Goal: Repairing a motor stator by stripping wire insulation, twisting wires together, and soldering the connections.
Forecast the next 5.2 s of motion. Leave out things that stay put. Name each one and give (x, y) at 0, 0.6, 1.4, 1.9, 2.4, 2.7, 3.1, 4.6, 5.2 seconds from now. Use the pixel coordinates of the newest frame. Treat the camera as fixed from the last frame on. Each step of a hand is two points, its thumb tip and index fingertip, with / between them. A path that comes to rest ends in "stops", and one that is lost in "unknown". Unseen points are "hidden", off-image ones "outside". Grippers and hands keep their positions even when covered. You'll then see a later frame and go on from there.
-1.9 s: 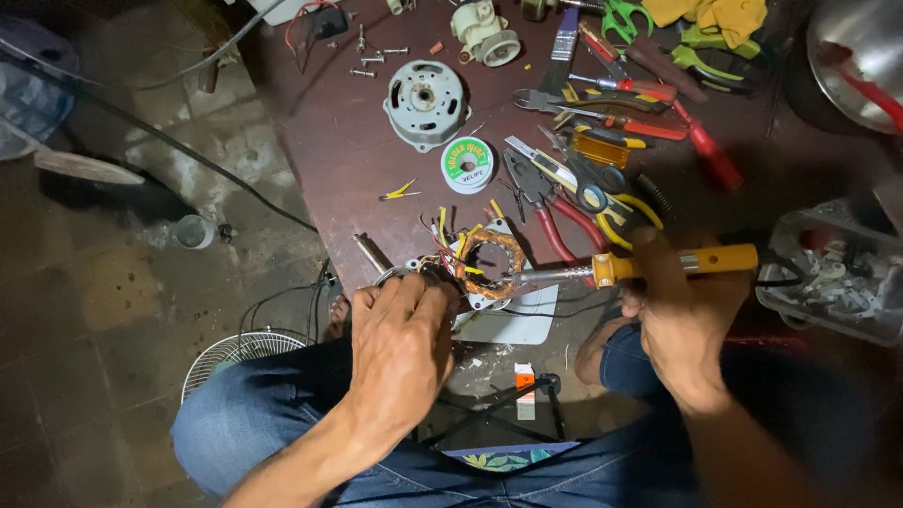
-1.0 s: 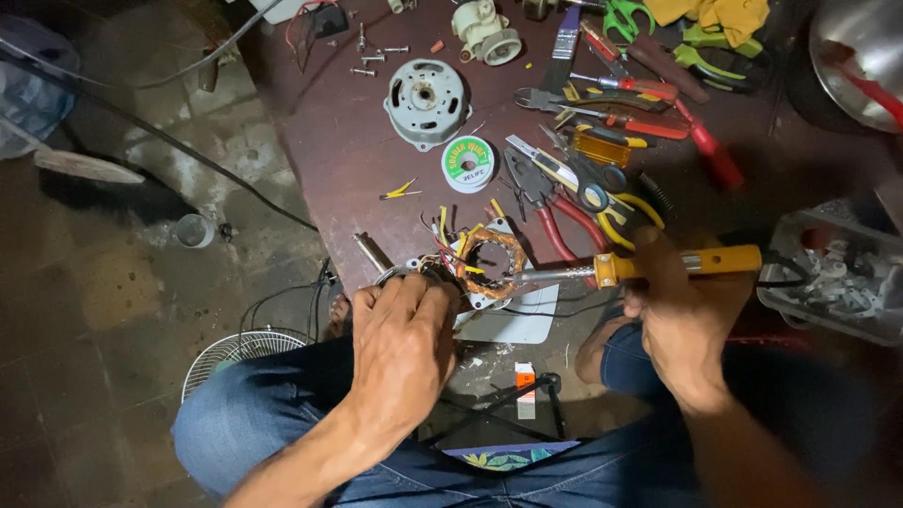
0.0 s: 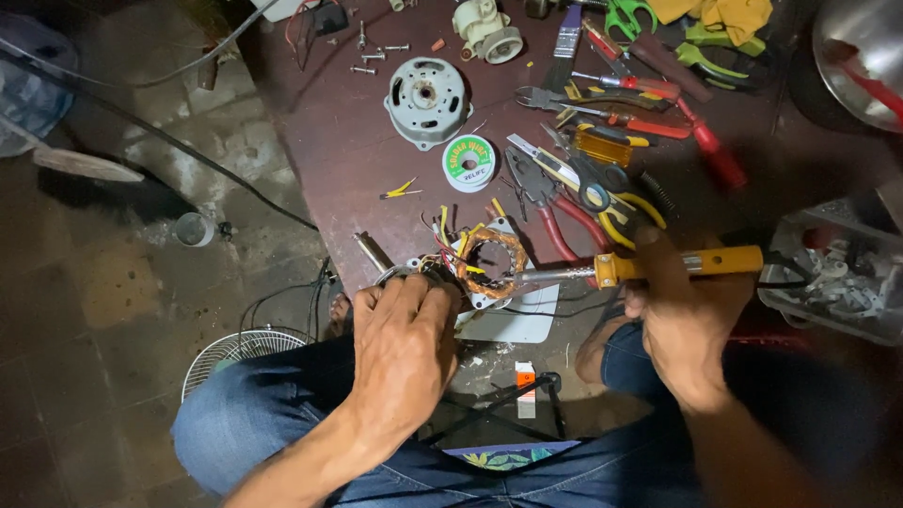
yellow-handled soldering iron: (635, 267) (635, 267) (636, 267) (635, 267) (636, 267) (637, 267) (637, 267) (639, 268) (648, 252)
right hand: (638, 222)/(640, 228) (631, 245)/(645, 243) (639, 225)/(647, 232) (643, 232)/(644, 237) (642, 224)/(654, 235) (637, 223)/(645, 233) (647, 226)/(653, 237) (646, 227)/(657, 233) (652, 225)/(663, 212)

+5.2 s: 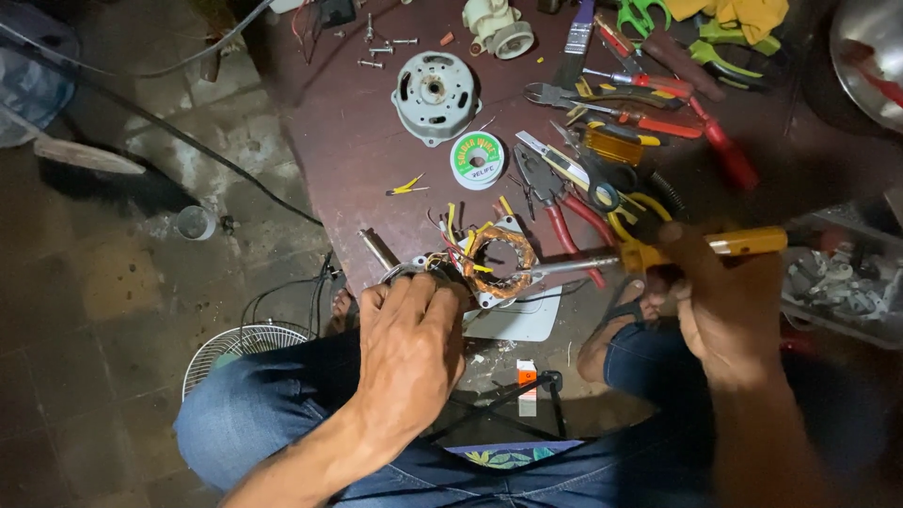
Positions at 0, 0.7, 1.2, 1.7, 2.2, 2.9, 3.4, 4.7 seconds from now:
right hand: (666, 225)/(676, 212) (650, 231)/(664, 212) (648, 229)/(655, 222) (647, 232)/(662, 228) (641, 236)/(664, 221) (643, 237)/(669, 209) (641, 242)/(679, 186) (644, 242)/(669, 207)

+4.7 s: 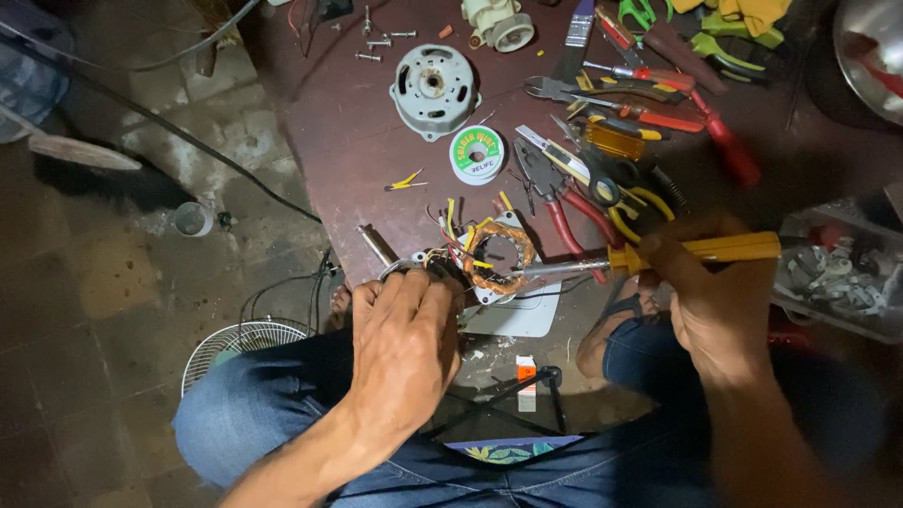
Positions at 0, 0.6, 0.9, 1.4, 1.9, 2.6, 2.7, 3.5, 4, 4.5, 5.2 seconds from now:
right hand: (645, 237)/(670, 202) (645, 242)/(681, 190) (645, 238)/(668, 227) (647, 238)/(670, 215) (647, 240)/(679, 199) (645, 240)/(670, 221) (647, 241)/(676, 212) (648, 239)/(672, 211) (649, 241)/(677, 206) (648, 238)/(673, 210) (650, 239)/(672, 229)

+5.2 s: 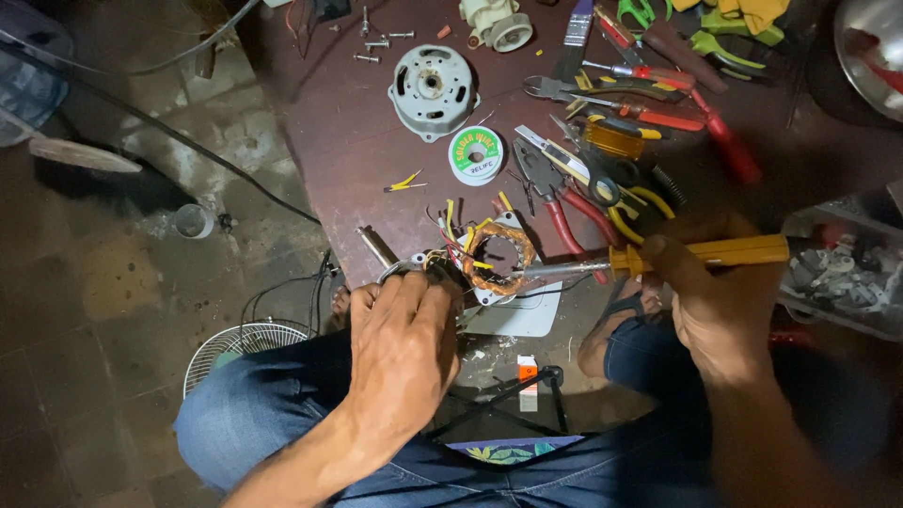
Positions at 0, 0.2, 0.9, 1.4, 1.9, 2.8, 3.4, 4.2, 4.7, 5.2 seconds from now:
yellow-handled soldering iron: (655, 258) (654, 258) (663, 254) (683, 243) (675, 249) (653, 268) (665, 257) (662, 252) (656, 262) (655, 262)
short piece of solder wire: (470, 315) (470, 315) (471, 315) (453, 281) (463, 286) (456, 283) (476, 314) (476, 314) (469, 287) (467, 285)
left hand: (435, 344)/(444, 301) (434, 339)/(444, 302) (436, 342)/(444, 303) (423, 316)/(428, 294) (430, 314)/(440, 297) (428, 306)/(432, 290) (444, 327)/(449, 310) (452, 307)/(455, 304) (450, 300)/(448, 301) (446, 306)/(445, 301)
right hand: (650, 239)/(671, 228) (651, 239)/(680, 214) (670, 223)/(698, 209) (736, 205)/(712, 222) (681, 261)/(689, 255) (649, 257)/(655, 278) (663, 242)/(673, 238) (656, 235)/(683, 208) (654, 241)/(673, 247) (648, 242)/(681, 245)

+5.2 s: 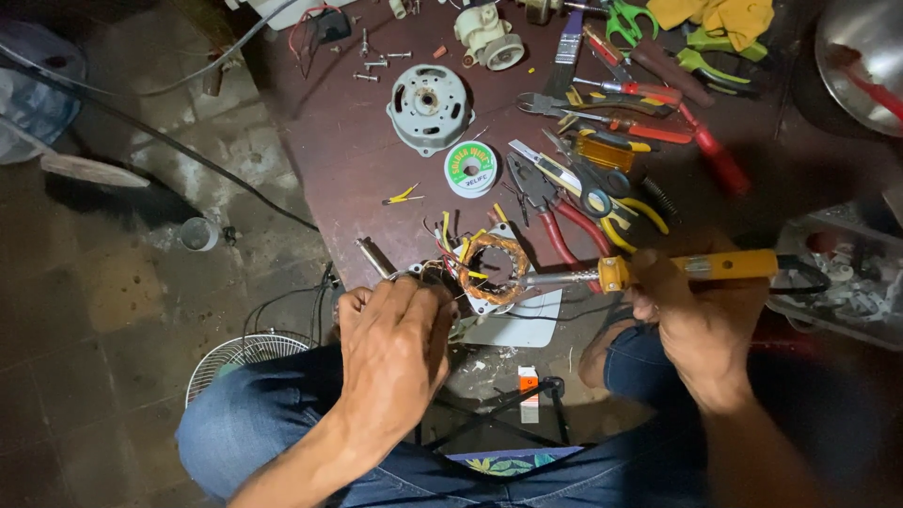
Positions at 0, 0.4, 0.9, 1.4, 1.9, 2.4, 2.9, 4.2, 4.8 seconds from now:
short piece of solder wire: (461, 295) (461, 296) (461, 296) (461, 295) (461, 295) (464, 298) (470, 322) (454, 295) (456, 293)
left hand: (441, 315)/(440, 310) (442, 313)/(440, 312) (442, 312)/(440, 310) (446, 309)/(442, 312) (441, 317)/(439, 312) (437, 328)/(442, 312) (434, 351)/(444, 317) (433, 318)/(431, 308) (435, 314)/(437, 306)
right hand: (635, 252)/(667, 254) (640, 254)/(659, 252) (636, 267)/(655, 255) (637, 250)/(650, 266) (639, 252)/(640, 275) (650, 244)/(652, 263) (644, 243)/(666, 227) (630, 259)/(651, 229) (624, 266)/(659, 205)

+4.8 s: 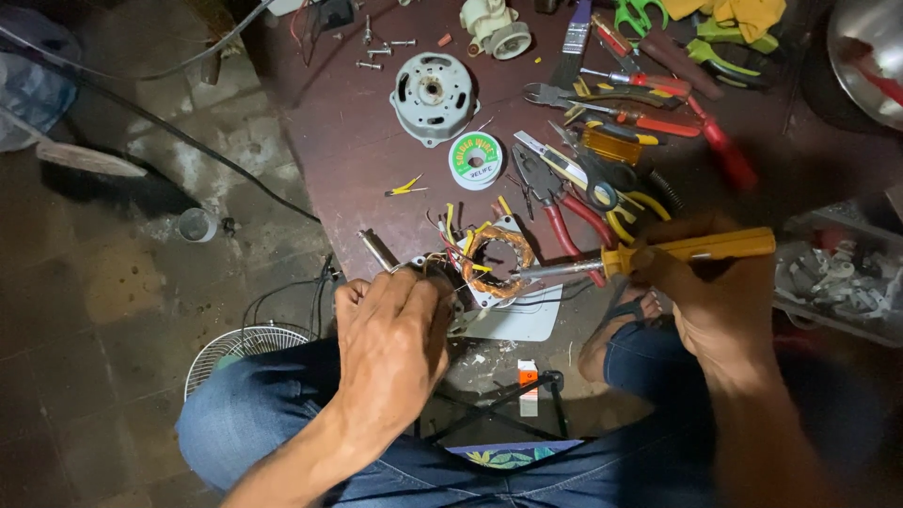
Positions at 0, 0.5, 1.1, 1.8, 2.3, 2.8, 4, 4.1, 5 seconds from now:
left hand: (439, 307)/(441, 299) (434, 311)/(439, 301) (433, 318)/(439, 299) (431, 321)/(439, 302) (430, 324)/(436, 303) (436, 312)/(439, 303) (435, 335)/(436, 302) stops
right hand: (633, 260)/(670, 198) (634, 257)/(654, 223) (628, 262)/(654, 217) (627, 264)/(649, 227) (630, 260)/(653, 235) (632, 265)/(655, 236) (632, 269)/(658, 251) stops

